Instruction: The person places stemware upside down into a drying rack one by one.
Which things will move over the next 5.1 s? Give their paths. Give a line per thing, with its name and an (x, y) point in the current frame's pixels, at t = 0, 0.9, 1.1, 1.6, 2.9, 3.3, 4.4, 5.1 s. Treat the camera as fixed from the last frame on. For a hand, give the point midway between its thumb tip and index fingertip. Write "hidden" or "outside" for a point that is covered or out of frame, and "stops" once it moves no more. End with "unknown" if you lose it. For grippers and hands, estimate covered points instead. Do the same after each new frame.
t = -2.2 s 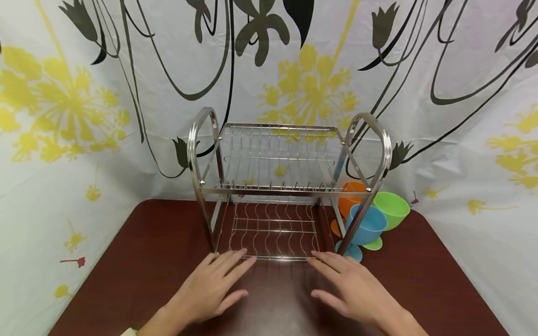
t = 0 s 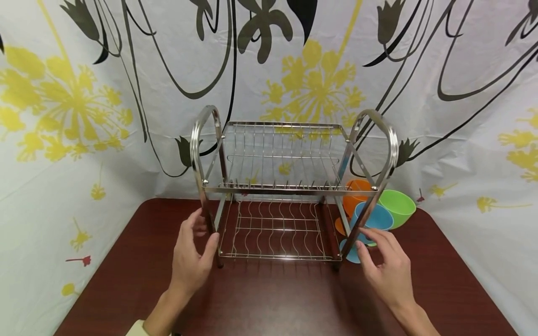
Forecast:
blue plastic goblet: (370, 224) (370, 224) (370, 224) (370, 224) (370, 230) (373, 231) (380, 239) (380, 243)
left hand: (212, 222) (213, 213) stops
right hand: (364, 237) (389, 228) (388, 229) (383, 225) (383, 225) (386, 225) (397, 234) (399, 239)

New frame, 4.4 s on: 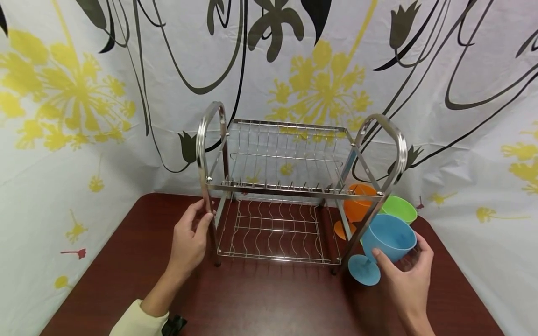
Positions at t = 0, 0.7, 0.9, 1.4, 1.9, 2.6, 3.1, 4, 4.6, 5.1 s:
blue plastic goblet: (383, 245) (384, 249) (380, 249) (361, 248) (337, 241) (319, 238) (313, 236) (307, 239) (298, 236) (294, 233)
left hand: (216, 208) (216, 209) (216, 209) (216, 208) (215, 209) (216, 209) (215, 209) (219, 218) (252, 225) (261, 229)
right hand: (398, 240) (402, 245) (396, 248) (378, 245) (350, 239) (328, 237) (322, 240) (319, 241) (311, 244) (307, 246)

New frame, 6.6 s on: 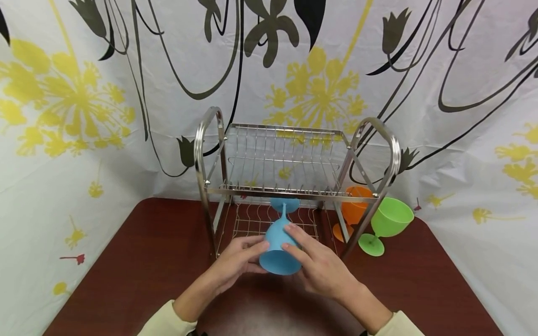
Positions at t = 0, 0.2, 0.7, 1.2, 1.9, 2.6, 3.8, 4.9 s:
blue plastic goblet: (282, 239) (280, 238) (279, 236) (281, 241) (288, 242) (289, 243) (297, 244) (337, 192)
left hand: (276, 241) (275, 240) (276, 244) (278, 248) (282, 253) (281, 253) (251, 241) (233, 235)
right hand: (297, 255) (296, 257) (293, 259) (297, 242) (294, 243) (293, 243) (300, 249) (344, 197)

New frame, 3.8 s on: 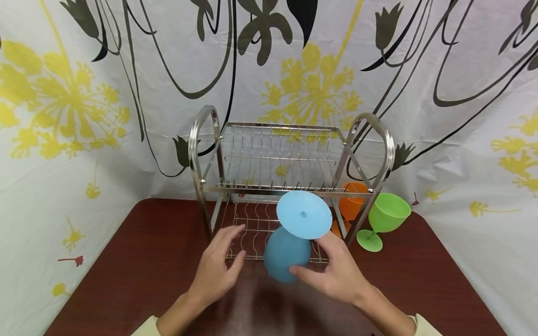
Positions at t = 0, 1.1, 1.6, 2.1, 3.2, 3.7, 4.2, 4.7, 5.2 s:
blue plastic goblet: (293, 241) (330, 189) (335, 158) (336, 139) (327, 145) (325, 149) stops
left hand: (248, 239) (230, 234) (225, 230) (217, 226) (213, 213) stops
right hand: (296, 246) (338, 194) (346, 161) (343, 138) (332, 140) (331, 145) (331, 149) (332, 146) (335, 145)

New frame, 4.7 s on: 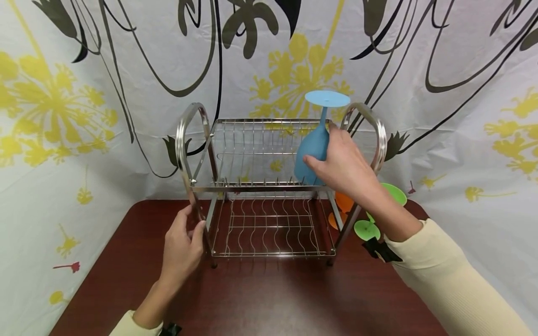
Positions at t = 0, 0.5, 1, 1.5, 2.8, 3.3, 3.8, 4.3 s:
right hand: (323, 139) (326, 138) (335, 142) (344, 159) (364, 196) (369, 204) (367, 205) (373, 208)

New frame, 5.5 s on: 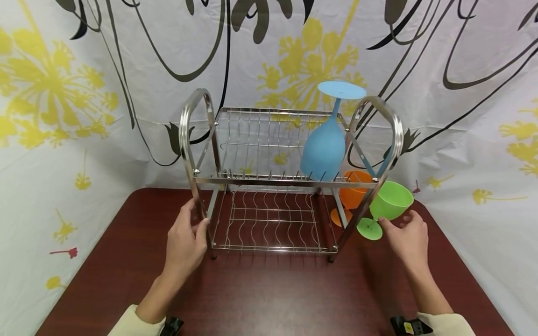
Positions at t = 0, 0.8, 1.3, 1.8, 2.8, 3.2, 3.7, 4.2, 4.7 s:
green plastic goblet: (388, 205) (387, 204) (388, 204) (391, 209) (393, 221) (394, 227) (382, 231) (366, 230) (346, 228)
right hand: (398, 215) (396, 202) (400, 203) (401, 206) unknown

